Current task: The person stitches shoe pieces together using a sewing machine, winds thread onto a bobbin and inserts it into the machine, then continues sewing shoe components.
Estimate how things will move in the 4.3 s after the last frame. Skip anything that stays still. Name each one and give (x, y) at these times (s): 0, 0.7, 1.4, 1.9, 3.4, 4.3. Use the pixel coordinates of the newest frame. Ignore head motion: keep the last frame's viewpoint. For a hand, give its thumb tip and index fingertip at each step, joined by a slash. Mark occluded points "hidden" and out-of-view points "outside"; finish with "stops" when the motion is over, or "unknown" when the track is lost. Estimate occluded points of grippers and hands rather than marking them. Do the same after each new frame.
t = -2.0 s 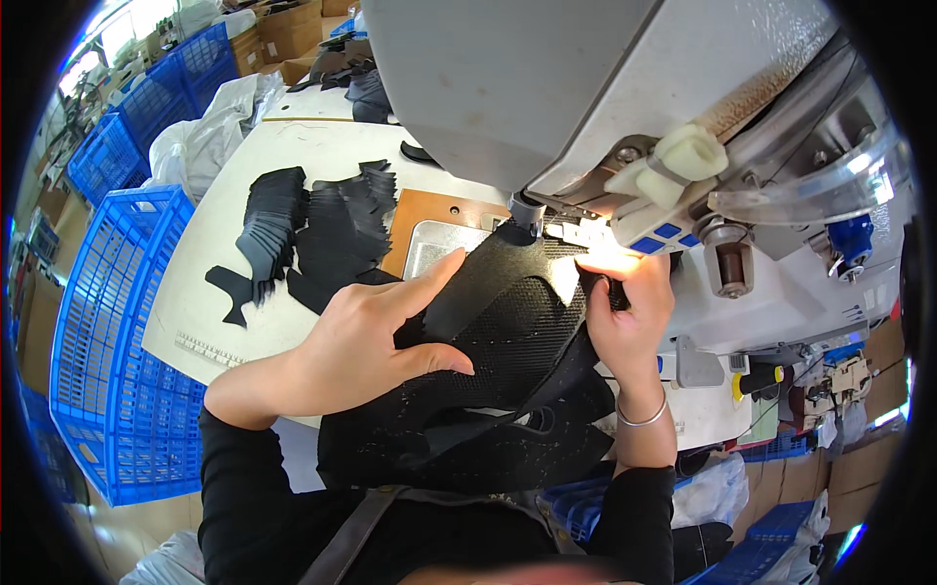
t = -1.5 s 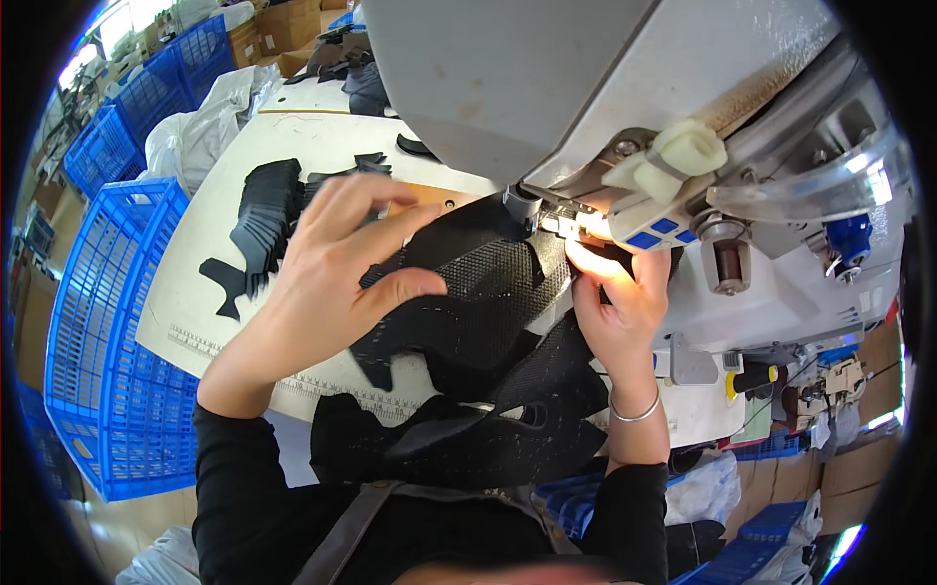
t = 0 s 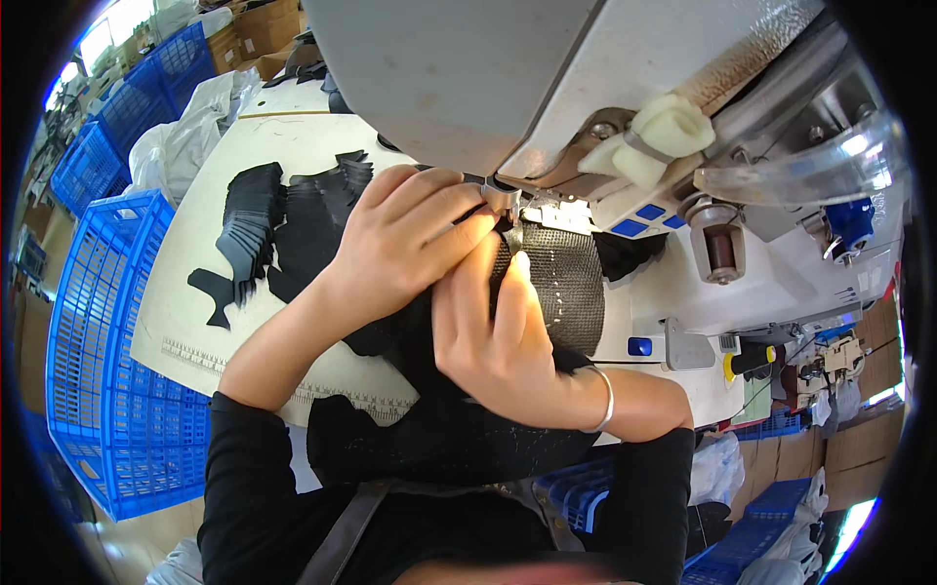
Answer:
black mesh shoe upper: (512, 285) (477, 303) (480, 285) (425, 289) (517, 267) (487, 275)
left hand: (471, 242)/(482, 221) (472, 244)/(498, 237) (455, 249)/(465, 220) (416, 201)/(429, 188) (459, 320)/(478, 300) (495, 260)/(455, 253)
right hand: (473, 288)/(473, 254) (518, 320)/(511, 313) (552, 290)/(546, 253) (554, 282)/(538, 250) (473, 356)/(474, 336) (498, 331)/(479, 361)

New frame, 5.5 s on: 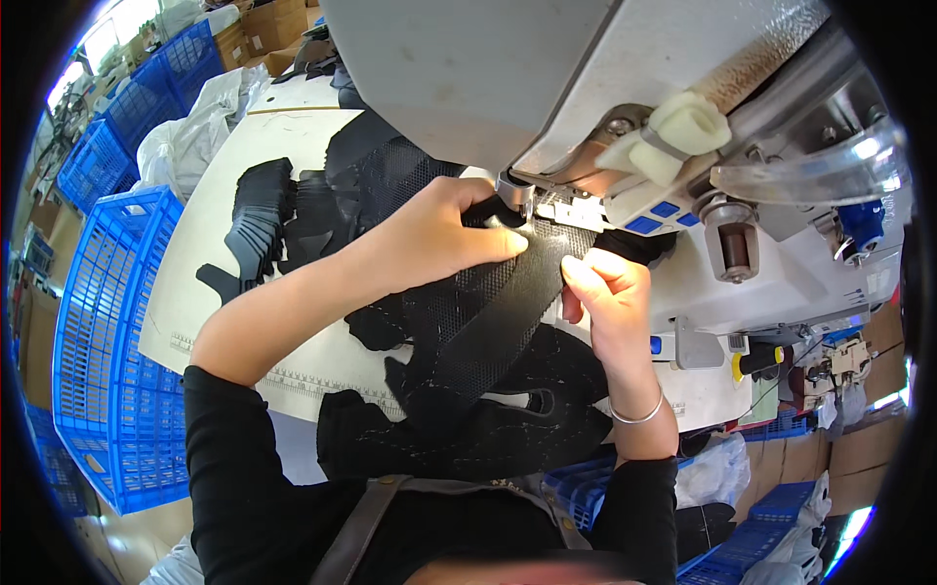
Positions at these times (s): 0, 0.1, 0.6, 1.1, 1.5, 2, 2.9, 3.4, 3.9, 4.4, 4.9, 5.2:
black mesh shoe upper: (468, 285) (458, 286) (490, 219) (458, 202) (537, 240) (579, 233) (593, 252) (595, 253) (580, 239) (405, 178) (454, 142) (480, 195)
smooth black shoe overlay strip: (505, 314) (513, 298) (488, 289) (373, 245) (460, 179) (503, 216) hidden hidden (457, 223) (474, 218) (455, 212) (435, 192)
hinged metal bobbin cover: hidden hidden hidden hidden hidden hidden (544, 237) (544, 237) (544, 237) (599, 245) (570, 274) (570, 274)
left hand: (518, 252)/(515, 228) (522, 242)/(513, 222) (487, 262)/(475, 231) (487, 279)/(509, 254) (475, 237)/(483, 239) (472, 205)/(469, 211) (463, 221)/(493, 219) (470, 222)/(491, 220) (467, 227)/(484, 225) (479, 228)/(496, 217) (475, 222)/(487, 203) (456, 199)/(472, 183)
right hand: (564, 264)/(565, 297) (565, 255)/(564, 287) (551, 251)/(543, 288) (580, 271)/(572, 251) (561, 280)/(558, 261) (542, 267)/(538, 248) (620, 214)/(625, 196) (631, 211)/(607, 224) (676, 228)/(613, 219) (596, 269)/(616, 216) (590, 243)/(583, 230) (580, 242)/(576, 227)

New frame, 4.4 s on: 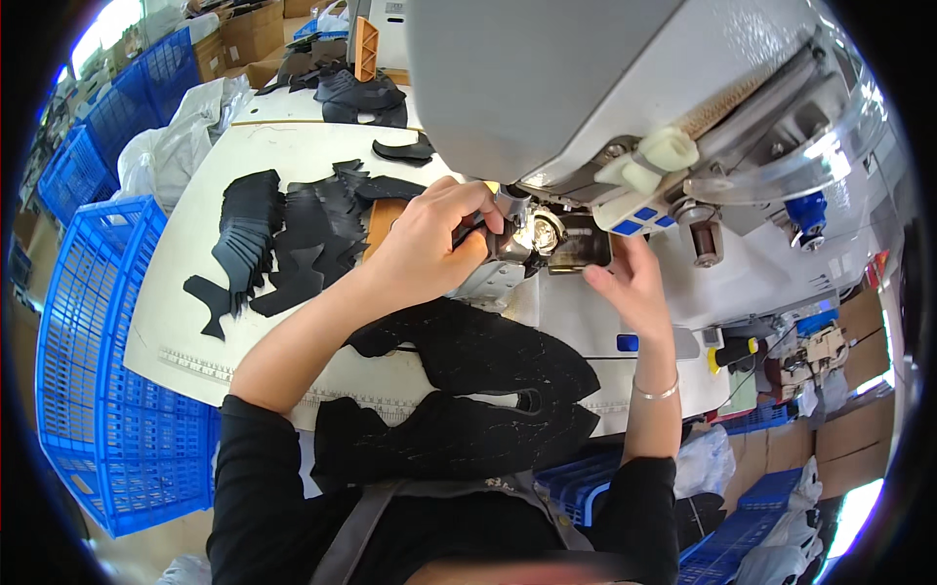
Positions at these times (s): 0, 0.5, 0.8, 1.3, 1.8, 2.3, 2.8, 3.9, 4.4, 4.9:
black mesh shoe upper: (403, 190) (450, 156) (474, 205) (469, 208) (590, 226) (623, 241) stops
smooth black shoe overlay strip: (468, 227) (445, 222) (429, 203) (448, 215) (461, 205) (479, 268) stops
empty silver bobbin: hidden hidden hidden hidden (574, 262) (553, 346) (641, 419) (788, 221) stops
hinged metal bobbin cover: (580, 249) (558, 270) stops
left hand: (472, 236)/(487, 225) (470, 230)/(480, 213) (454, 209)/(467, 195) (443, 211)/(455, 197) (465, 227)/(444, 198) (566, 294)/(587, 310) (764, 226)/(786, 212) (716, 284)/(737, 280) (662, 342)/(683, 348) (701, 292)/(717, 302)
right hand: (578, 271)/(593, 222) (572, 247)/(566, 236) (563, 247)/(560, 233) (560, 263)/(551, 241) (569, 285)/(576, 280) (559, 365)/(569, 361) (633, 414)/(663, 419) (823, 244)/(829, 235) (768, 254)/(775, 256) (779, 245)/(787, 252)

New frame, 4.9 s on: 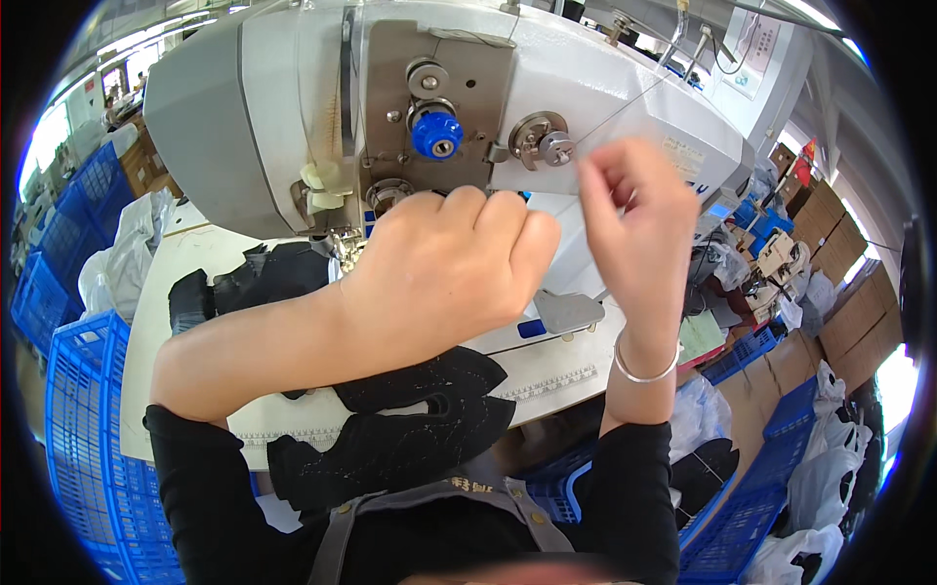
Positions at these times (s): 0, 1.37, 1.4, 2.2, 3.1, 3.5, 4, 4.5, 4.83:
bobbin full of black thread: hidden hidden hidden hidden hidden hidden (369, 340) (396, 345) (388, 339)
left hand: (486, 255)/(492, 257) (561, 91)/(564, 76) (573, 91)/(572, 77) (589, 78)/(584, 63) (452, 108)/(449, 102) (531, 14)/(539, 8) (411, 371)/(399, 355) (374, 320)/(399, 328) (404, 352)/(417, 301)
right hand: (568, 176)/(579, 178) (563, 185)/(579, 192) (560, 177)/(575, 186) (583, 168)/(589, 165) (492, 201)/(513, 126) (497, 247)/(524, 158) (418, 402)/(417, 337) (406, 363)/(401, 344) (400, 341)/(399, 334)

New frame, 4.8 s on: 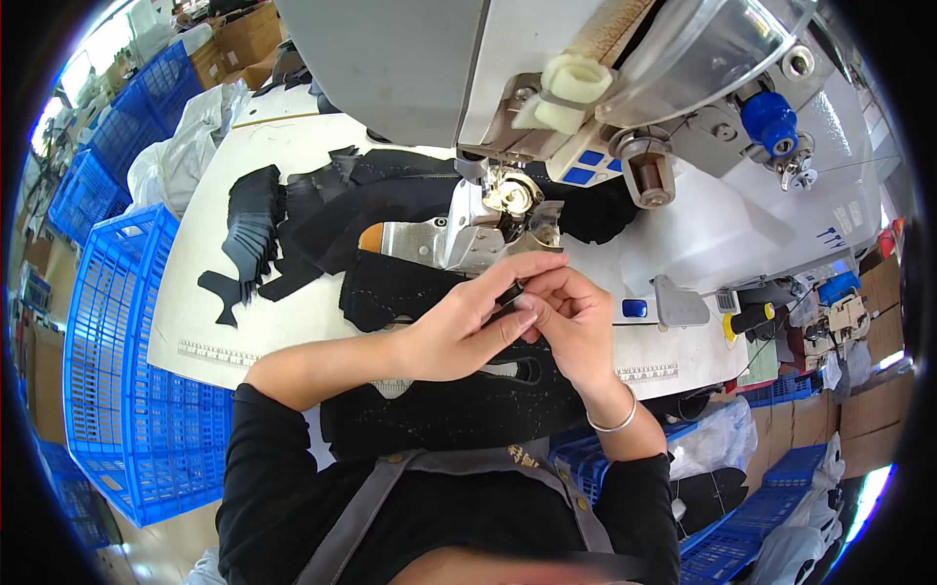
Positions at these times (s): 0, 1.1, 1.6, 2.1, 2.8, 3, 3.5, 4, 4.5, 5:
bobbin full of black thread: (511, 294) (509, 301) (513, 285) (515, 192) (514, 194) (514, 197) (514, 194) (514, 194) (514, 194) hidden
hinged metal bobbin cover: (545, 224) (545, 224) (545, 224) (545, 224) (545, 224) (545, 224) (545, 224) (545, 224) (559, 215) (512, 196)
left hand: (528, 314)/(555, 258) (509, 313)/(536, 263) (503, 305)/(530, 272) (481, 241)/(465, 171) (491, 251)/(484, 180) (494, 248)/(488, 173) (497, 241)/(491, 168) (491, 251)/(486, 170) stops
right hand: (520, 297)/(520, 289) (524, 278)/(528, 267) (521, 299)/(524, 277) (534, 212)/(538, 195) (528, 212)/(527, 191) (529, 207)/(529, 193) (543, 393)/(531, 361) (552, 301)/(534, 260) (536, 307)/(561, 236) (809, 295)/(828, 287)

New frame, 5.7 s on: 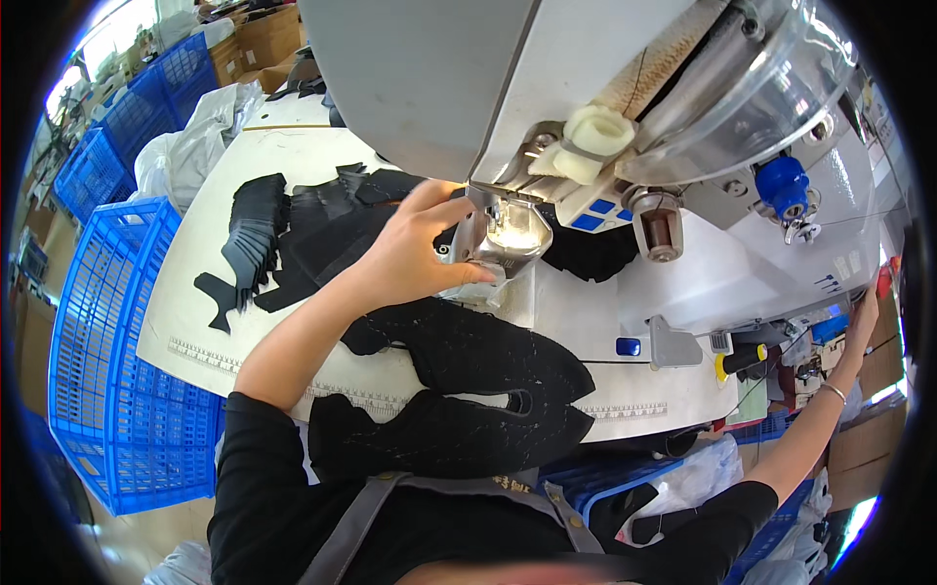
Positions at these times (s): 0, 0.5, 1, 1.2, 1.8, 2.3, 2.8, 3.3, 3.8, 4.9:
black mesh shoe upper: (589, 249) (589, 249) (589, 249) (589, 249) (567, 242) (527, 235) (530, 246) (516, 232) (515, 239) (523, 240)
smooth black shoe overlay strip: (340, 243) (340, 243) (340, 243) (340, 243) (440, 226) (472, 223) (452, 228) (459, 212) stops
left hand: (487, 283)/(482, 206) (467, 258)/(467, 245) (494, 231)/(481, 217) (487, 220)/(479, 215) (441, 217)/(447, 197) (455, 221)/(468, 212) (431, 289)/(448, 282) (503, 268)/(514, 270) (495, 258)/(497, 258) (479, 268)/(482, 271)
right hand: (873, 277)/(863, 269) (870, 284)/(861, 275) (835, 352)/(841, 338) (816, 362)/(821, 347) (582, 257)/(581, 225) (575, 246)/(565, 229) (554, 300)/(542, 274) (548, 258)/(555, 246) (550, 291)/(544, 262) (542, 295)/(520, 268)

